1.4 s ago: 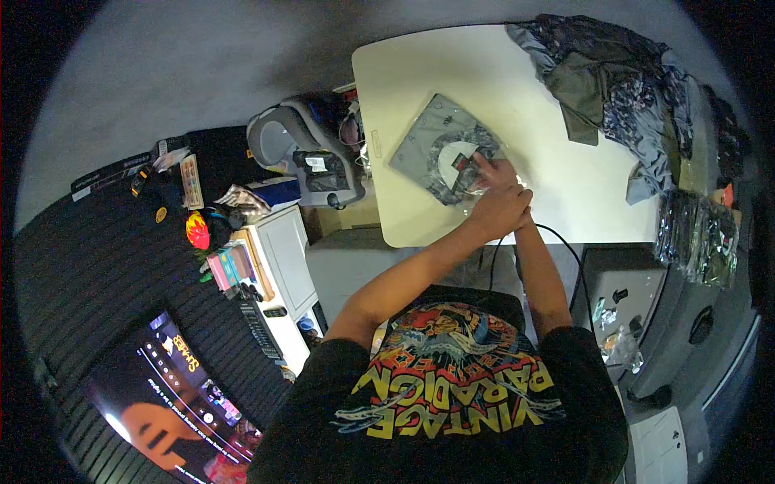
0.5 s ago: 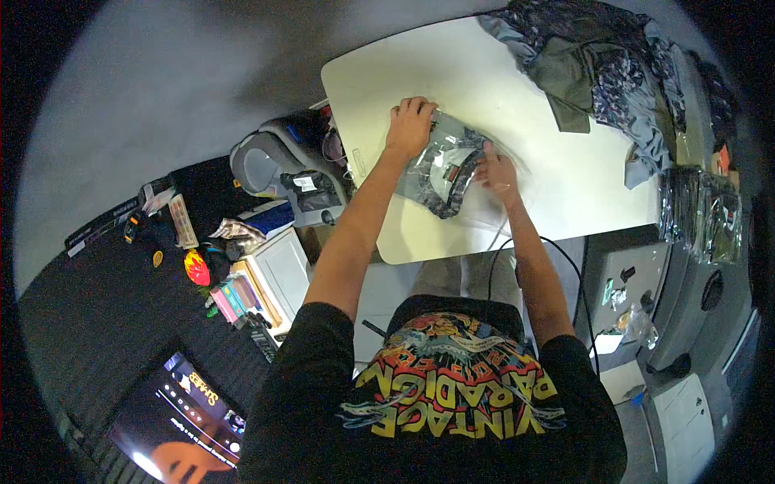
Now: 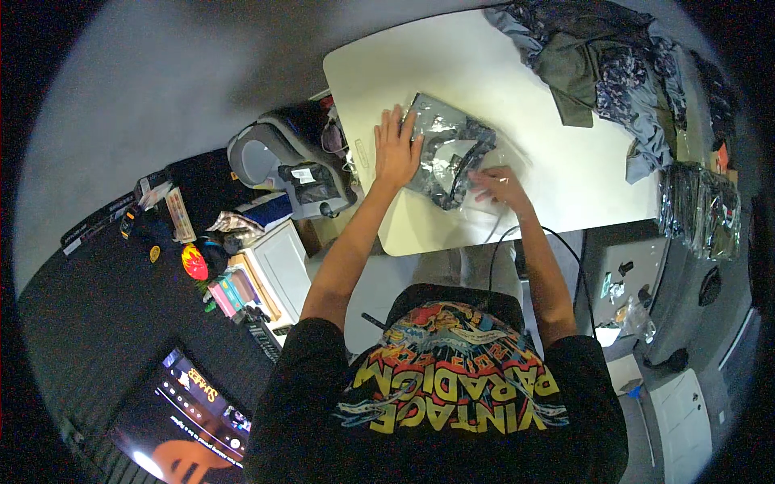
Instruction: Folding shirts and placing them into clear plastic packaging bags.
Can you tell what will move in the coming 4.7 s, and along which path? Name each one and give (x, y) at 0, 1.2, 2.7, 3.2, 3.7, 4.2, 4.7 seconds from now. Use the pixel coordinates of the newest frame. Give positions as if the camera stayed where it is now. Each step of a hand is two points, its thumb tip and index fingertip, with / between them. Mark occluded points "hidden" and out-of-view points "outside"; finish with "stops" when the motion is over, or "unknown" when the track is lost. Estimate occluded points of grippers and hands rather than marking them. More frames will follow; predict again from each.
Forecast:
folded grey shirt: (446, 150) (438, 171) (454, 116) (460, 115) stops
clear plastic packaging bag: (463, 162) (471, 167) (461, 148) (468, 148) (460, 127) (460, 119) (463, 114)
left hand: (420, 139)/(415, 116) (422, 184)/(397, 166) (419, 177)/(434, 163) (427, 191)/(438, 174) (425, 148)/(426, 149) (417, 130)/(419, 136) (406, 128)/(406, 135)
right hand: (475, 166)/(479, 182) (563, 188)/(547, 185) (521, 163)/(512, 158) (525, 171)/(512, 160) (517, 139)/(514, 137) (509, 114)/(513, 130) (526, 100)/(528, 120)

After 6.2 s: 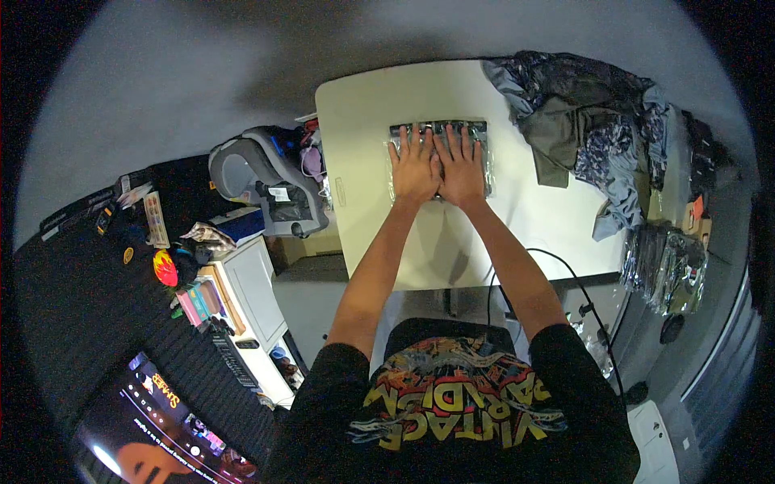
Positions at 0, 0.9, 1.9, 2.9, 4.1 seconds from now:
folded grey shirt: (438, 160) (438, 160) (443, 161) (440, 161) (453, 184)
clear plastic packaging bag: (440, 161) (438, 161) (445, 161) (441, 161) (453, 184)
left hand: (434, 157)/(428, 132) (436, 161)/(428, 134) (433, 156)/(422, 127) (417, 170)/(395, 144) (379, 209)/(373, 199)

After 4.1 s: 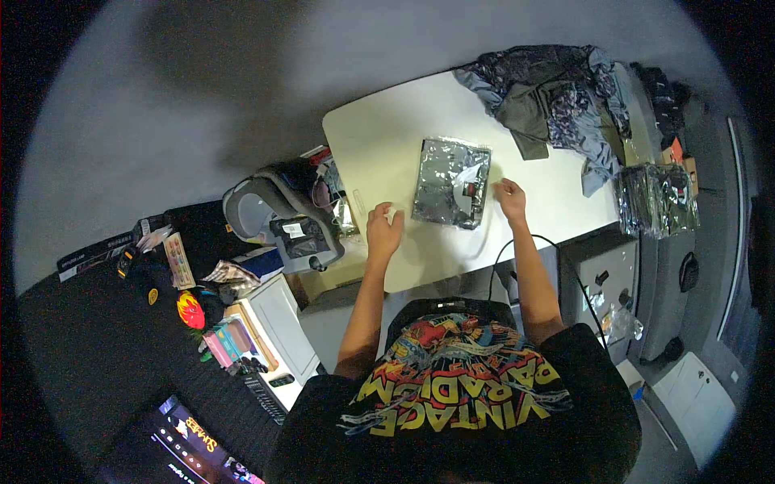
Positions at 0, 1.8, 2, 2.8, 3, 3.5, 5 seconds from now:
folded grey shirt: (452, 183) (568, 224) (584, 213) (584, 210) (588, 210) stops
clear plastic packaging bag: (452, 183) (568, 224) (584, 213) (584, 210) (588, 210) stops
grey BJMP shirt with camouflage sleeves: (595, 157) (595, 157) (595, 157) (590, 101) (528, 129) (455, 225) (674, 200)
left hand: (395, 210)/(388, 204) (530, 225)/(524, 223) (546, 210)/(536, 205) (564, 101)/(547, 81) (465, 154)/(454, 130) (399, 245)/(389, 245) (596, 130)/(591, 96)
right hand: (489, 182)/(492, 178) (584, 197)/(588, 201) (592, 198)/(602, 187) (563, 209)/(581, 193) (568, 208)/(586, 194) (495, 230)/(487, 210) (726, 180)/(720, 172)

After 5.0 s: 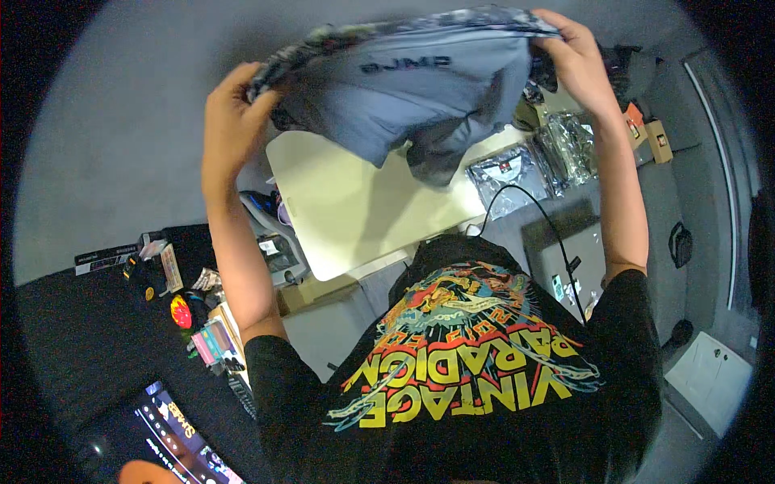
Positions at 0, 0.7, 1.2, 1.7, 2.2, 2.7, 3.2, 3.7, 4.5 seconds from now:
grey BJMP shirt with camouflage sleeves: (409, 87) (451, 87) (366, 132) (368, 151) (365, 169) (372, 194) (306, 259) (339, 192) (365, 183)
left hand: (281, 90)/(278, 74) outside (251, 152)/(255, 152) (338, 230)/(330, 237) (321, 260)/(322, 262) (324, 290)/(319, 293) (194, 314)/(188, 308) (227, 154)/(224, 151) (338, 268)/(325, 280)
right hand: (532, 35)/(514, 33) outside (316, 210)/(315, 194) (423, 173)/(433, 169) (454, 182)/(476, 170) (464, 187)/(474, 181) (530, 116)/(520, 113) (421, 65)/(421, 78) (446, 196)/(459, 191)

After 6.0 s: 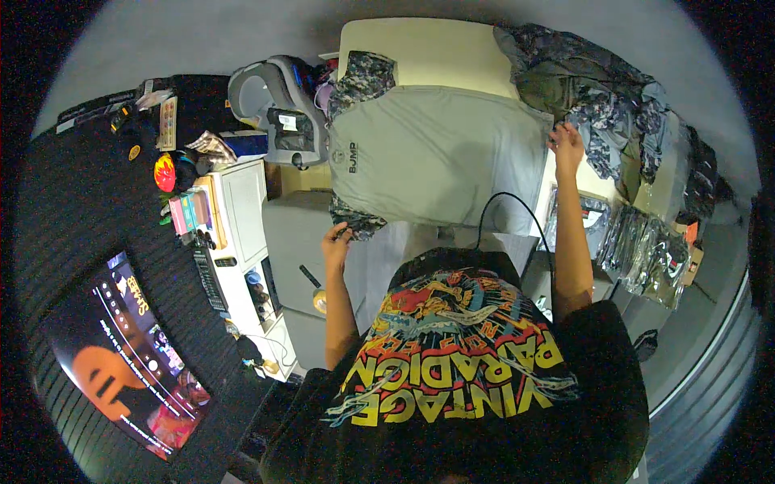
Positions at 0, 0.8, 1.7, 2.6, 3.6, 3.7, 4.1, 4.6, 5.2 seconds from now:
grey BJMP shirt with camouflage sleeves: (441, 155) (435, 155) (444, 143) stops
left hand: (350, 230)/(347, 223) (325, 223)/(325, 213) (336, 152)/(319, 149) (354, 154)/(345, 144) (350, 130)/(340, 122) (351, 129)/(342, 119) (345, 126)/(342, 121) (329, 171)/(330, 171) (344, 116)/(337, 114)
right hand: (560, 128)/(555, 127) (519, 230)/(514, 234) (540, 180)/(551, 182) (537, 174)/(542, 166) (381, 130)/(383, 123) (383, 126)/(384, 120) (389, 130)/(390, 125) (396, 176)/(397, 166) (465, 134)/(470, 126)

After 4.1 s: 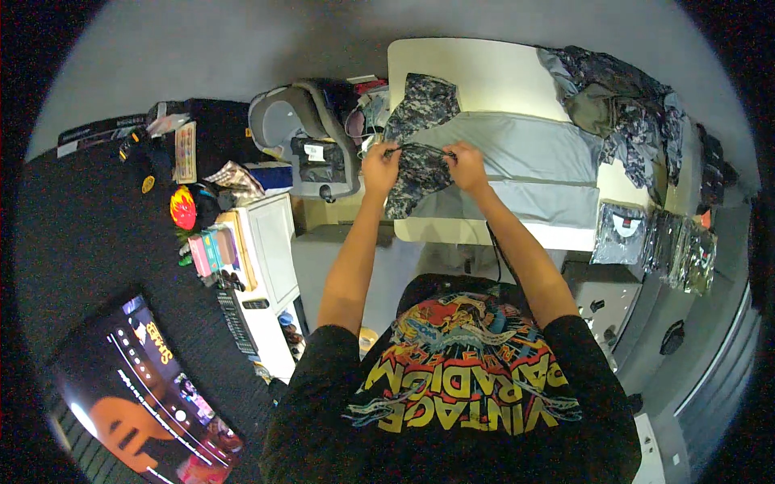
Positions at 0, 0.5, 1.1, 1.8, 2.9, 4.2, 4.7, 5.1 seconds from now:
grey BJMP shirt with camouflage sleeves: (496, 166) (493, 165) (497, 165) (501, 165) (501, 184) (493, 180) (506, 179) (508, 184)
left hand: (399, 154)/(395, 149) (384, 203)/(384, 203) (398, 144)/(389, 141) (404, 120)/(391, 115) (397, 150)/(384, 156) (417, 201)/(414, 203) (408, 162)/(401, 163) (427, 153)/(416, 146)
right hand: (446, 157)/(446, 152) (458, 205)/(458, 194) (517, 158)/(520, 149) (582, 151)/(580, 144) (591, 178)/(596, 180) (460, 202)/(472, 211) (470, 159)/(457, 172) (462, 163)/(472, 162)

